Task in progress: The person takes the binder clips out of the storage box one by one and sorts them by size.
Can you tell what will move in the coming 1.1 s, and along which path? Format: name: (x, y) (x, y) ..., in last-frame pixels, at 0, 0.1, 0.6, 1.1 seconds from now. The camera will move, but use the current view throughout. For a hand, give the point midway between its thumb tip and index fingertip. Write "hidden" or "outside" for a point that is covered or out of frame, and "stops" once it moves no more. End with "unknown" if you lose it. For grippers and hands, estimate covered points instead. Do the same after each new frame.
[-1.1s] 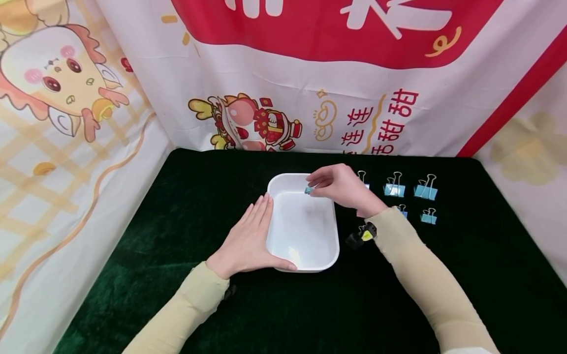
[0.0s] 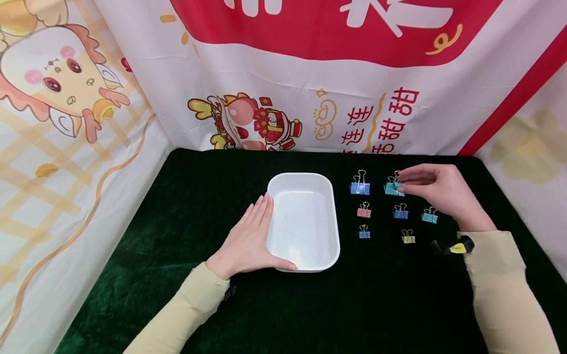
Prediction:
small teal binder clip: (396, 186) (402, 187) (426, 198) (432, 224)
right hand: (393, 180) (398, 182) (424, 193) (430, 218)

